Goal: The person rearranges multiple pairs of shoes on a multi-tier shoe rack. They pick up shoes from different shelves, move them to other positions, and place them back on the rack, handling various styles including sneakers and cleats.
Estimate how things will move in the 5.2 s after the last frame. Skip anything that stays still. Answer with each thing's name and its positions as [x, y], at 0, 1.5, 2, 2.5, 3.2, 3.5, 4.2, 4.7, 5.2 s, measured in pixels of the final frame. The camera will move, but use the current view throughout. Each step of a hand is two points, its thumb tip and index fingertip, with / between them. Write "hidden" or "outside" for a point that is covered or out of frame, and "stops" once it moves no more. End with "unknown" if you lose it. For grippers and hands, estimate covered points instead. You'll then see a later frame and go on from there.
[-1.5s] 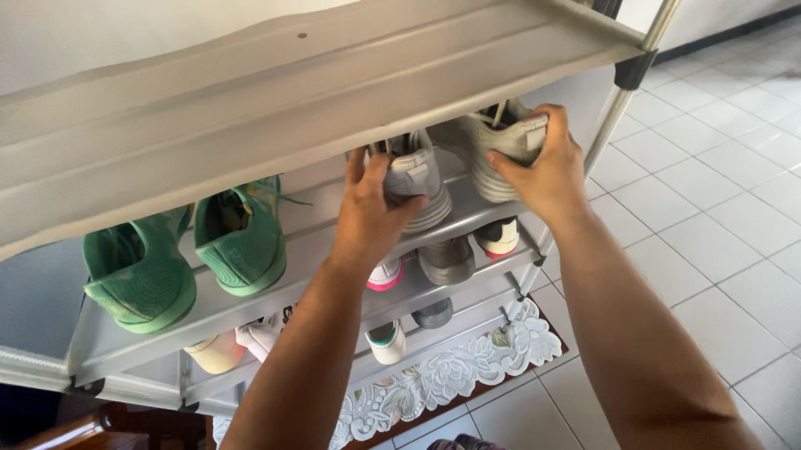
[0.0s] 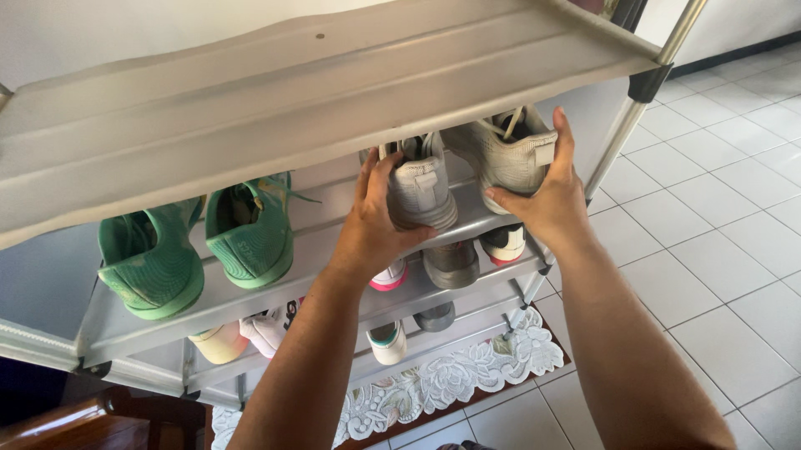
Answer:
white sneaker with teal collar: [219, 344] [219, 344] [219, 344] [219, 344] [219, 344] [219, 344] [218, 349] [209, 357] [209, 357]
left hand: [433, 236]/[397, 154] [369, 437]/[360, 399] outside/[342, 422] [326, 446]/[319, 417] [272, 426]/[264, 403] [241, 339]/[202, 311] [235, 360]/[201, 333] [262, 407]/[240, 387] [291, 417]/[284, 398]
right hand: [488, 193]/[566, 110] [494, 367]/[484, 356] [471, 376]/[462, 365] [452, 336]/[443, 316] [444, 402]/[430, 378] [456, 411]/[441, 386] [445, 410]/[430, 384] [444, 308]/[443, 290] [452, 283]/[461, 247]

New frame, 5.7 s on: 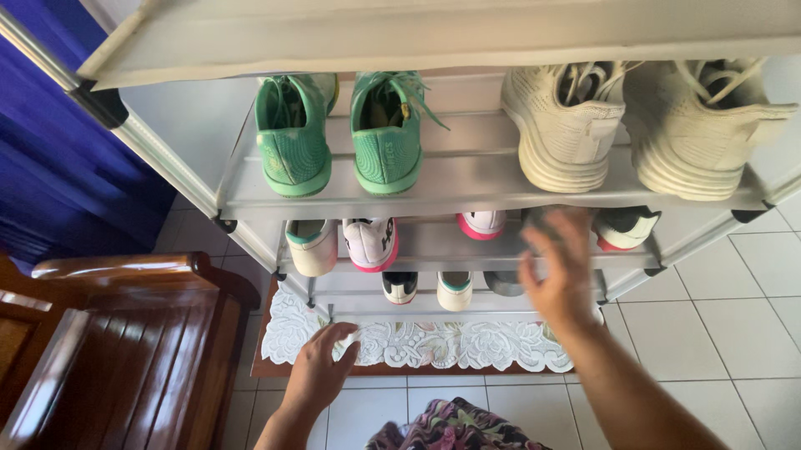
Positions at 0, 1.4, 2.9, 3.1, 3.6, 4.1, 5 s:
white sneaker with teal collar: [454, 291] [454, 291] [454, 291] [454, 291] [454, 291] [484, 333] [640, 354]
white Hoka shoe with pink sole: [482, 225] [519, 261] [572, 275] stops
white Hoka shoe with pink sole: [370, 244] [370, 244] [383, 242] [393, 265] [348, 368] [347, 338] [401, 316]
left hand: [357, 345]/[353, 328] [394, 321]/[394, 297] [388, 253]/[370, 222] [380, 293]/[364, 256] [307, 425]/[307, 376] [325, 404]/[320, 366] [326, 380]/[328, 339]
right hand: [525, 254]/[529, 232] [562, 317]/[576, 281] [566, 290]/[604, 269] [570, 301]/[598, 275] [449, 320]/[456, 276] [529, 368]/[517, 341] [717, 449]/[694, 414]

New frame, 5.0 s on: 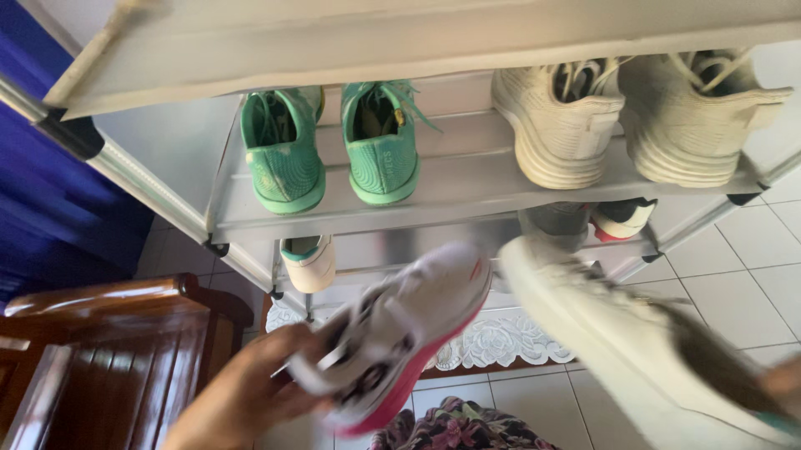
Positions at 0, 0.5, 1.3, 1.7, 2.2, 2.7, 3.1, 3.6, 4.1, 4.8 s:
white sneaker with teal collar: [638, 350] [608, 355] [424, 310] [406, 306] [391, 278] [369, 259] [369, 256] [367, 256] [379, 250] [379, 250]
white Hoka shoe with pink sole: [398, 335] [448, 239] [461, 243] stops
left hand: [326, 406]/[325, 364] [459, 243]/[446, 220] [321, 251]/[299, 230] [322, 270]/[298, 235] [322, 281]/[292, 243] [323, 269]/[290, 233] [324, 261]/[287, 230] [326, 261]/[286, 233] [335, 334]/[304, 299] [442, 269]/[441, 249]
right hand: [720, 440]/[694, 406] outside/[724, 439] [498, 373]/[492, 339] [460, 356]/[454, 331] [405, 312]/[404, 293] [386, 251]/[364, 230] [381, 249]/[372, 238] [377, 254]/[371, 234] [540, 278]/[551, 255] [493, 283]/[502, 249]

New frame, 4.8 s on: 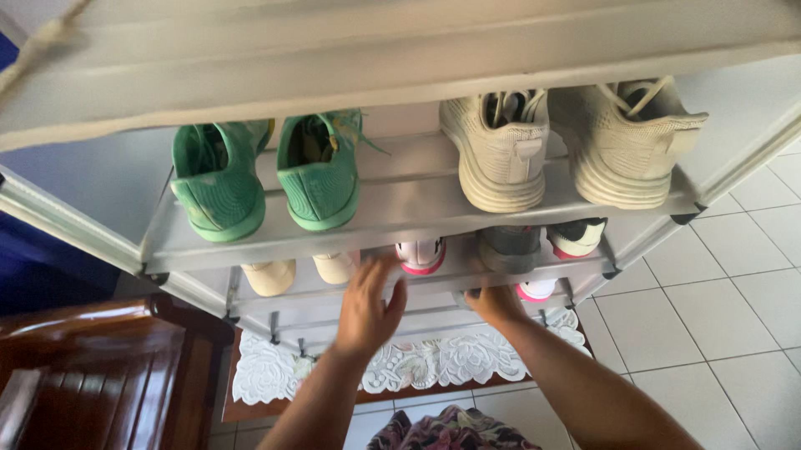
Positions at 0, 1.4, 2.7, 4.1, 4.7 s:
dark gray shoe: [508, 247] [508, 247] [539, 265] [429, 308] [432, 304]
left hand: [401, 283]/[399, 263] [371, 319]/[362, 297] [375, 374]/[371, 361] [357, 392]/[351, 377] [409, 309]/[407, 294]
right hand: [466, 293]/[475, 258] [504, 330]/[498, 321] [541, 291]/[577, 257] [430, 326]/[440, 289] [550, 240]/[590, 214]

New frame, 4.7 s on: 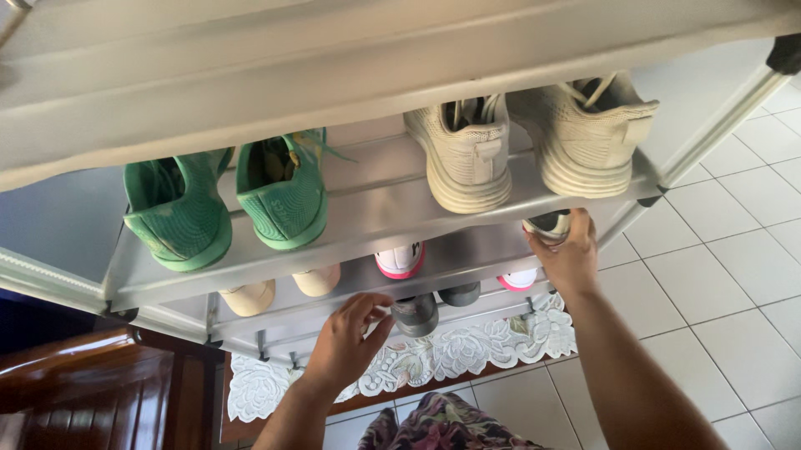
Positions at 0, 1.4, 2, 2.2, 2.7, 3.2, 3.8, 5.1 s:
white Hoka shoe with pink sole: [518, 280] [518, 280] [518, 280] [518, 280] [515, 283] [540, 321] [557, 255] [534, 228]
white Hoka shoe with pink sole: [399, 261] [399, 261] [399, 261] [399, 261] [399, 261] [408, 263] [410, 261] [479, 239]
black and cream cleat with red sole: [548, 226] [485, 253] [394, 166] [387, 178] stops
left hand: [391, 321]/[388, 305] [379, 383]/[376, 361] [364, 400]/[363, 374] [371, 391]/[368, 363] [398, 297]/[381, 261] [413, 261]/[383, 228] [414, 258]/[394, 226] [495, 235]/[463, 221]
right hand: [529, 235]/[566, 206] [592, 370]/[645, 286] [376, 230]/[414, 165] [448, 289]/[463, 265] [506, 266]/[517, 248] [565, 344]/[574, 311] [577, 284]/[597, 259] [531, 217]/[544, 185]

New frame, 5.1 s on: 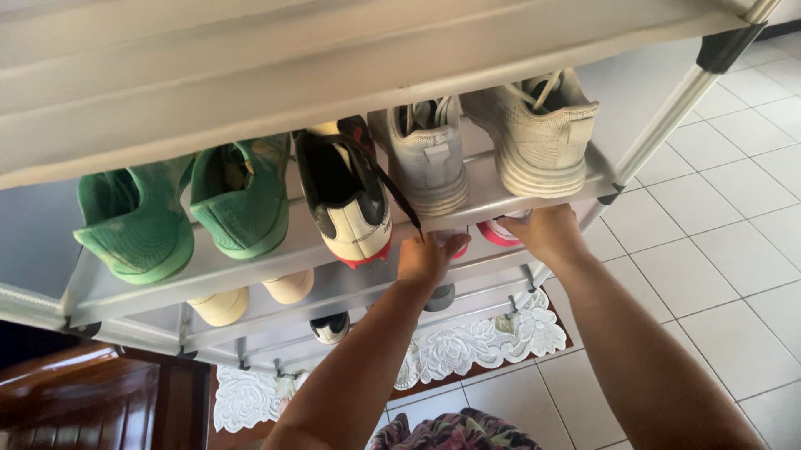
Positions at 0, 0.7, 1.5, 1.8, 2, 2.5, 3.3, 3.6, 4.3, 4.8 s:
white Hoka shoe with pink sole: [452, 243] [447, 241] [436, 240] stops
dark gray shoe: [390, 315] [390, 315] [390, 315] [390, 315] [390, 315] [390, 309] [398, 310] [410, 309] [451, 285] [447, 287]
dark gray shoe: [439, 297] [439, 297] [439, 297] [439, 297] [420, 297] [439, 288] [488, 275] [492, 267] stops
left hand: [467, 238]/[437, 225] [462, 252]/[428, 238] [328, 339]/[312, 306] [320, 334]/[316, 317] [316, 333]/[310, 313] [386, 330]/[373, 291] [394, 318]/[384, 292] [407, 322]/[400, 298] [383, 328]/[383, 313] [314, 347]/[312, 331]
right hand: [500, 219]/[512, 187] [498, 221]/[518, 186] [394, 356]/[387, 331] [405, 329]/[396, 291] [422, 315]/[415, 276] [446, 284]/[455, 265] [494, 268]/[503, 247] [443, 319]/[437, 279] [449, 283]/[460, 261] [462, 296]/[473, 274]

